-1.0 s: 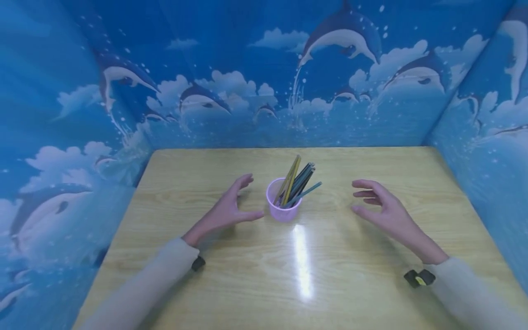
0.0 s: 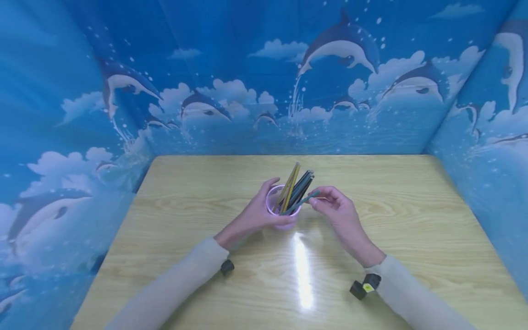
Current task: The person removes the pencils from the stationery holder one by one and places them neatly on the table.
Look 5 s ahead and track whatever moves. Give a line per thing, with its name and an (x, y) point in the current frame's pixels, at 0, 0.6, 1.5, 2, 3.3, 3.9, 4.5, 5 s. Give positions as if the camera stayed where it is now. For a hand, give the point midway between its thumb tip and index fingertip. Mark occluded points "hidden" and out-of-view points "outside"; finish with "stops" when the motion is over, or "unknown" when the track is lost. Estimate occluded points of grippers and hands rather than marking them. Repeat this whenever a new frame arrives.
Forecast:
teal pencil: (303, 202) (301, 201) (315, 191) (331, 185) (329, 194) (325, 202) stops
right hand: (311, 198) (308, 197) (330, 181) (351, 167) (329, 165) (323, 177) (322, 180) (325, 177)

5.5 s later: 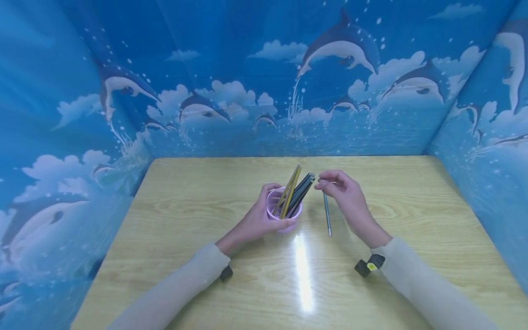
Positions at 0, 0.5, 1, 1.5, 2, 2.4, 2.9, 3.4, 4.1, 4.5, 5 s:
black striped pencil: hidden (298, 200) (299, 199) (307, 195) (322, 187) (339, 177) (345, 181) (350, 189) (344, 200) (342, 204) (344, 206)
right hand: (319, 179) (314, 183) (312, 186) (323, 178) (344, 168) (365, 153) (366, 148) (352, 155) (336, 171) (335, 177) (336, 179)

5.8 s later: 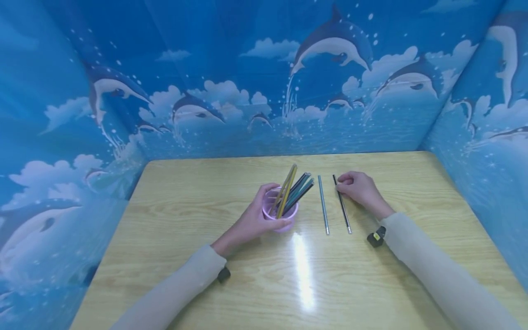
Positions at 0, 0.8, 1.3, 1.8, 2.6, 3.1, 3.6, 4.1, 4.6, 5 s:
dark pencil: hidden hidden (298, 198) (298, 198) (303, 194) (318, 186) (338, 184) (346, 193) (357, 198) (356, 199)
right hand: (338, 184) (336, 183) (335, 175) (317, 186) (319, 182) (340, 168) (356, 157) (349, 160) (354, 165) (349, 168)

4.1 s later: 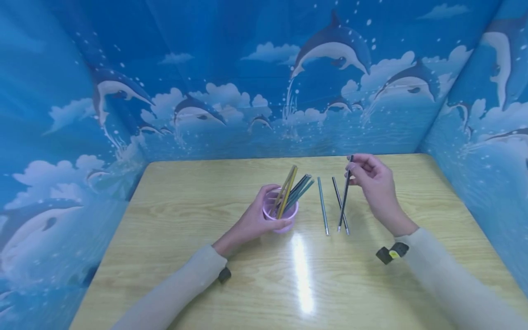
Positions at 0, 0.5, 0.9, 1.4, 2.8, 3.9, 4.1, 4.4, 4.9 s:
dark pencil: (346, 193) (356, 199) (355, 200) (350, 203) stops
teal pencil: hidden hidden hidden hidden hidden (297, 198) (298, 197) (300, 197) (309, 193)
right hand: (348, 162) (353, 166) (349, 170) (343, 176) (340, 171) (308, 189) (308, 189) (311, 188) (322, 177)

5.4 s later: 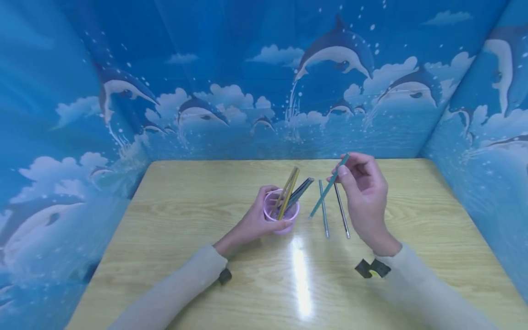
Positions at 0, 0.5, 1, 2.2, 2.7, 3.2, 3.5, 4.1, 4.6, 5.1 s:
teal pencil: (329, 186) (342, 182) (355, 188) (367, 199) (364, 207) stops
right hand: (339, 164) (351, 157) (359, 153) (361, 168) (353, 180) (352, 181) (352, 181) (363, 170) (355, 171) (320, 186)

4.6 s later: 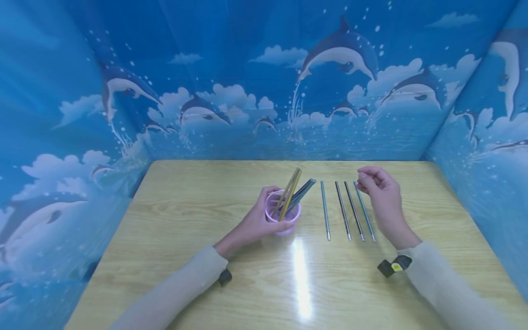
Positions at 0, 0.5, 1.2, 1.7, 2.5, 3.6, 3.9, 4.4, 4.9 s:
teal pencil: hidden (300, 196) (300, 197) (304, 195) (327, 190) (367, 203) (374, 207) (381, 211) (378, 211)
right hand: (357, 173) (322, 187) (308, 188) (315, 184) (347, 169) (368, 167) (371, 170) (372, 176) (367, 181)

